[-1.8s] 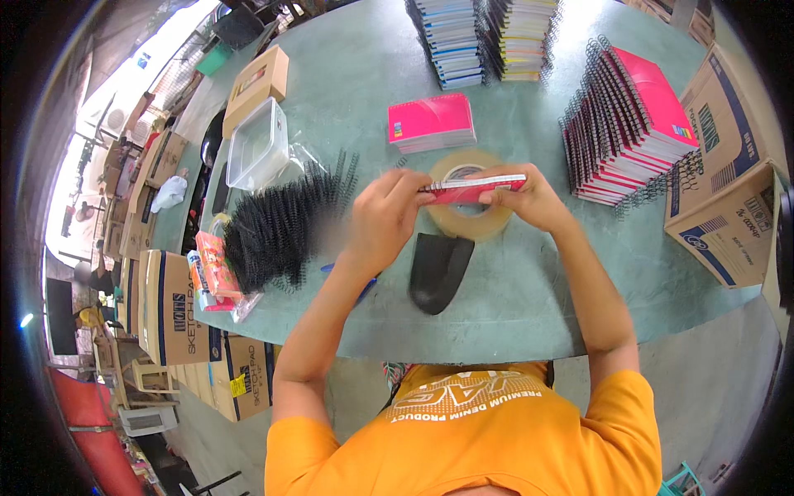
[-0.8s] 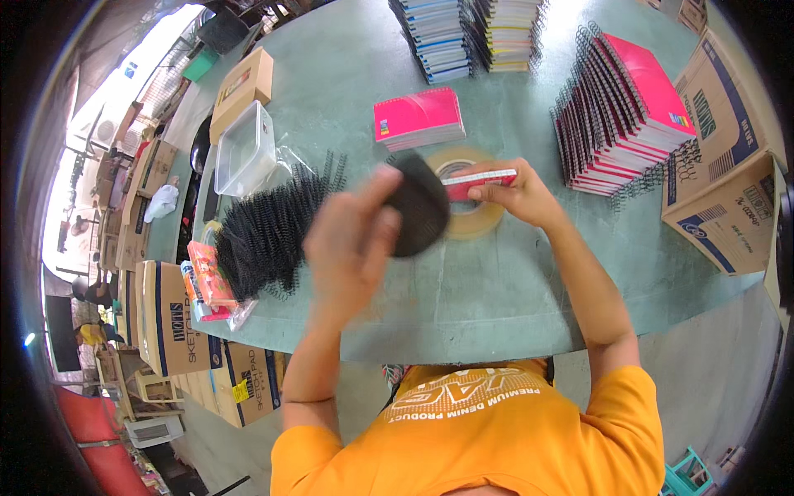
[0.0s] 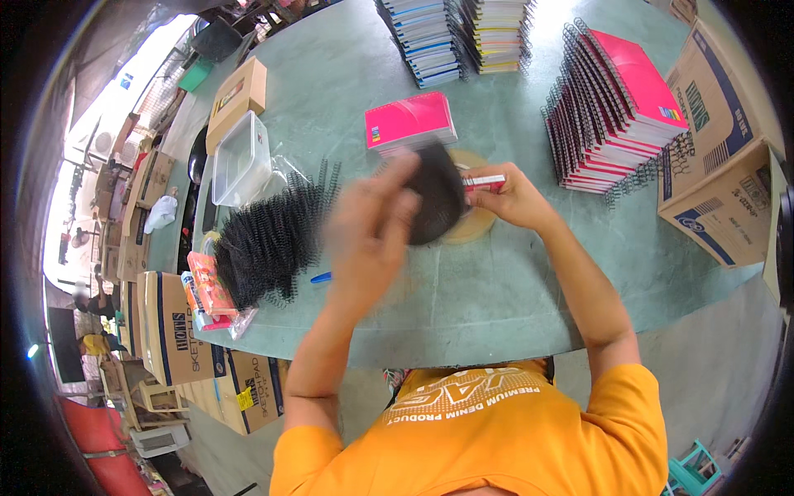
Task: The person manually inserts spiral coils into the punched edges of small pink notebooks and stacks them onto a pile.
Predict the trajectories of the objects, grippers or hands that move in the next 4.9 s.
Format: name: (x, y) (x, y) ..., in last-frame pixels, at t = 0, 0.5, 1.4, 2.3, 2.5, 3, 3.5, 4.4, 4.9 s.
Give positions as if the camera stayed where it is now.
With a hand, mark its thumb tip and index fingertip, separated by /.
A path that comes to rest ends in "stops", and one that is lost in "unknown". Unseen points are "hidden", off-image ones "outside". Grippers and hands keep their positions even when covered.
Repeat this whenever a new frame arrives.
small pink notebook: (470, 185) (442, 195) (411, 193) hidden (645, 79) (633, 75) (592, 71) stops
small pink notebook: (408, 119) (408, 119) (408, 119) (408, 119) (408, 119) (408, 119) (408, 119) (426, 133) (467, 181)
black rubber pad: (429, 192) (455, 280) (436, 283) stops
black spiral coil: hidden (428, 188) (408, 184) hidden (669, 94) (661, 74) hidden hidden hidden
black spiral coil: (345, 220) (345, 220) (345, 220) (345, 220) (345, 220) (345, 220) (339, 193) (290, 232) (335, 215)
left hand: (417, 209)/(424, 176) (450, 271)/(453, 245) (493, 196)/(500, 179) (429, 197)/(423, 187) (448, 215)/(445, 204) (433, 230)/(431, 222) (376, 213)/(372, 203) (389, 186)/(373, 173) (428, 195)/(419, 186)
right hand: (461, 200)/(446, 181) (457, 199)/(443, 183) (473, 200)/(468, 203) unknown

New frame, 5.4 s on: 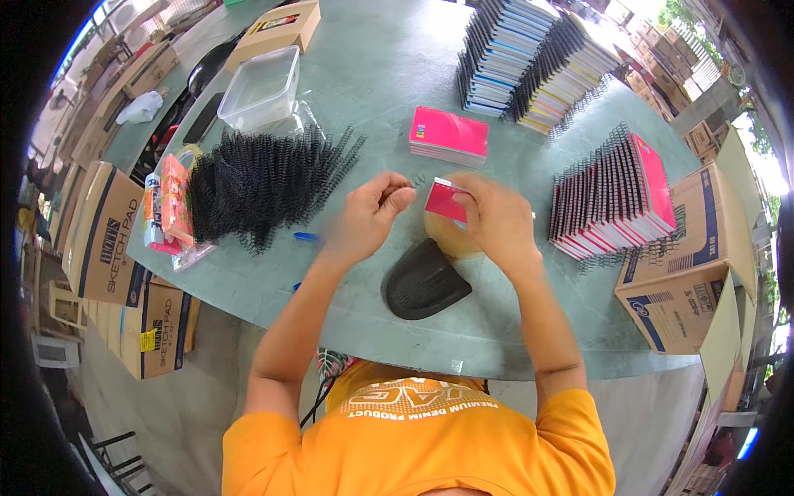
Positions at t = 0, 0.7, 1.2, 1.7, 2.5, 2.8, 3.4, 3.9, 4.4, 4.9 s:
small pink notebook: (457, 203) (456, 207) (474, 207) (478, 215) (468, 213) (471, 211) (469, 210) (468, 210) (490, 214) (464, 206)
black rubber pad: (423, 280) (423, 280) (423, 280) (428, 225) (428, 238) (425, 200) (431, 172) (449, 173) (485, 202) (451, 284)
black spiral coil: (404, 186) (408, 193) (396, 180) (418, 185) (451, 192) (472, 191) (509, 189) (519, 198) (531, 202) (543, 206)
left hand: (409, 195)/(409, 182) (431, 187)/(419, 186) (443, 243)/(435, 222) (402, 211)/(409, 179) (403, 227)/(425, 201) (396, 193)/(415, 160) (401, 172)/(403, 128) (432, 181)/(443, 148) (456, 193)/(474, 163) (435, 271)/(442, 245)
right hand: (461, 203)/(457, 187) (457, 206)/(448, 191) (444, 194)/(450, 177) (483, 226)/(481, 204) (479, 215)/(475, 197) (480, 215)/(475, 197) (479, 214)/(474, 196) (469, 222)/(464, 199) (470, 222)/(461, 201) (476, 217)/(468, 193)

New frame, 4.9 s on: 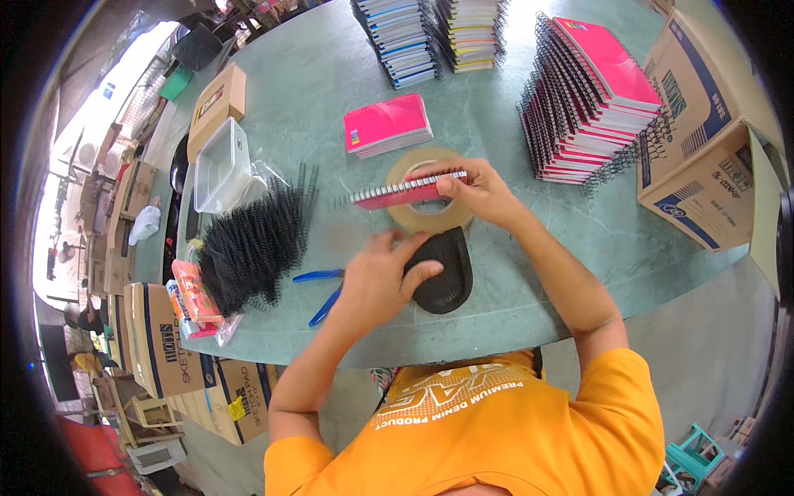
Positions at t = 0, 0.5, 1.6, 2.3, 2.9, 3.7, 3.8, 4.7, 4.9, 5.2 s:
small pink notebook: (409, 192) (379, 192) (597, 51) stops
small pink notebook: (386, 120) (386, 120) (386, 120) (389, 117) (413, 143) (419, 192) (421, 191) (416, 195) (415, 193) (450, 181)
black rubber pad: (440, 269) (439, 287) stops
black spiral coil: (399, 187) (378, 184) (576, 53) hidden hidden hidden hidden hidden hidden hidden
black spiral coil: hidden hidden hidden hidden hidden hidden hidden (373, 213) (363, 214) (355, 214)
left hand: (419, 263)/(418, 235) (462, 186)/(462, 172) (406, 196)/(401, 181) (298, 190)/(296, 188) (331, 208)/(327, 200) (392, 197)/(379, 182) (389, 197)/(377, 180) (383, 207)/(376, 195) (380, 193)/(368, 184) (369, 211)/(361, 202)
right hand: (430, 196)/(413, 175) (448, 192)/(437, 189) (606, 99)/(605, 61) (381, 141)/(372, 129) (431, 160)/(418, 140) (418, 197)/(407, 176) (419, 195)/(409, 177) (416, 189)/(391, 179) (412, 200)/(389, 181) (395, 207)/(377, 185)

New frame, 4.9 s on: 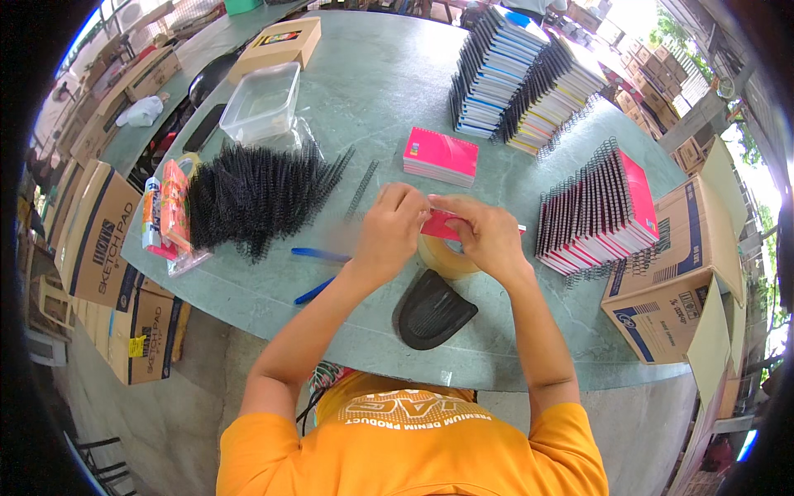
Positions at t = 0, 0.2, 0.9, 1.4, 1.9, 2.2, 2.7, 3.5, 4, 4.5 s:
small pink notebook: (450, 226) (482, 229) (460, 226) (461, 226) (464, 225) (465, 218) (459, 218) (451, 222) (483, 231) (455, 222)
black rubber pad: (433, 309) (433, 309) (433, 318) (410, 251) (426, 206) (445, 237) (467, 244) (454, 302) (469, 303) (469, 303)
black spiral coil: (402, 221) (394, 218) (383, 202) (388, 197) (403, 195) (412, 194) (422, 204) (441, 211) (395, 205) (410, 198)
left hand: (427, 211)/(420, 198) (409, 221)/(403, 210) (428, 311)/(422, 286) (391, 259)/(406, 217) (415, 219)/(428, 190) (422, 223)/(437, 195) (446, 230)/(465, 203) (454, 286)/(463, 257) (469, 233)/(480, 219) (483, 238)/(487, 218)
right hand: (445, 230)/(435, 205) (426, 229)/(422, 203) (428, 224)/(428, 202) (472, 236)/(467, 216) (468, 236)/(463, 219) (466, 236)/(463, 218) (463, 239)/(459, 217) (464, 236)/(461, 213) (484, 241)/(486, 222) (485, 241)/(491, 220)

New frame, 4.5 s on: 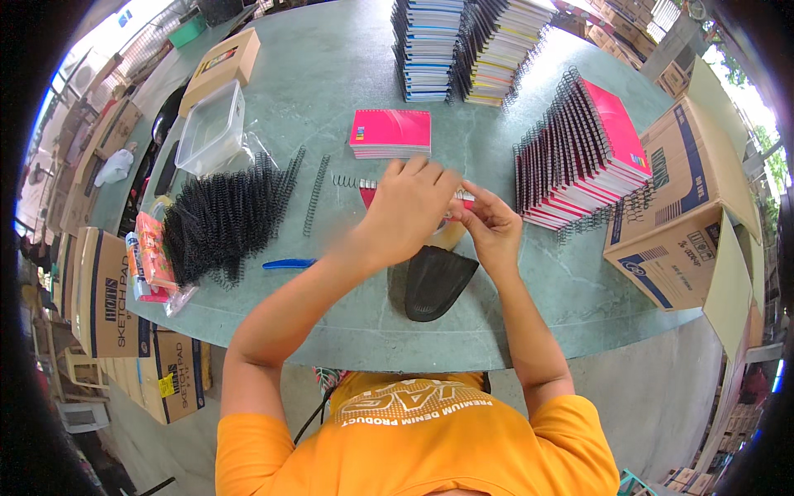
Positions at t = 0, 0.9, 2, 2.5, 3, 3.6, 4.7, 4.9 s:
small pink notebook: (416, 198) (385, 198) (619, 127) (622, 135) (622, 127) stops
small pink notebook: (391, 128) (391, 128) (391, 128) (391, 128) (391, 128) (393, 122) (417, 200) (416, 202)
black spiral coil: (362, 184) (381, 182) (597, 119) (601, 127) hidden hidden hidden hidden
black spiral coil: (315, 196) (315, 196) (315, 196) (315, 196) (315, 196) (277, 171) (365, 207) (368, 199)
left hand: (448, 210)/(447, 188) (464, 216)/(467, 204) (401, 203)/(399, 181) (373, 197)/(370, 187) (328, 201)/(308, 197) (306, 159)/(296, 146) (385, 207)/(379, 188) (385, 203)/(377, 190)
right hand: (456, 211)/(458, 187) (457, 215)/(461, 209) (636, 125)/(635, 116) (638, 117)/(639, 122) (450, 100)/(456, 88) (419, 138)/(415, 126) (418, 197)/(410, 184) (418, 200)/(408, 188)

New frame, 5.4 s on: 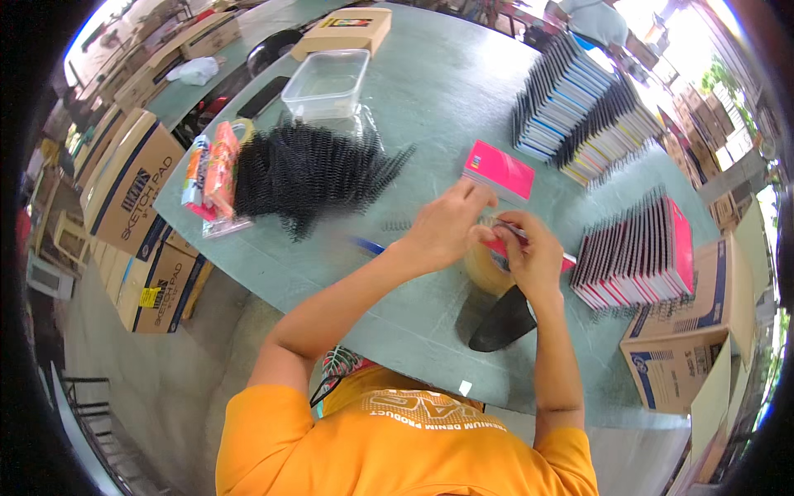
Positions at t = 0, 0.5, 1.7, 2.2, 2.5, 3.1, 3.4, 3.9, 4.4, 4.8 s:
black rubber pad: (504, 321) (504, 322) (502, 319) (502, 319) (502, 319) (502, 319) (504, 321) (485, 317) (479, 232) (499, 253)
black spiral coil: (416, 226) (454, 223) (483, 217) (459, 227) (481, 217) (454, 208) (446, 211) (452, 207) (446, 192) (463, 210)
left hand: (488, 231)/(478, 212) (503, 313)/(500, 287) (473, 235)/(468, 221) (496, 284)/(498, 247) (480, 227)/(480, 211) (500, 297)/(501, 272) (495, 326)/(506, 283) (477, 309)/(471, 277) (466, 256)/(481, 226) (472, 248)/(498, 221)
right hand: (501, 231)/(503, 220) (500, 232)/(498, 215) (503, 234)/(505, 222) (502, 231)/(504, 216) (501, 237)/(500, 227) (504, 229)/(506, 217) (502, 233)/(507, 221) (508, 231)/(510, 225) (536, 256)/(542, 242) (523, 258)/(525, 238)

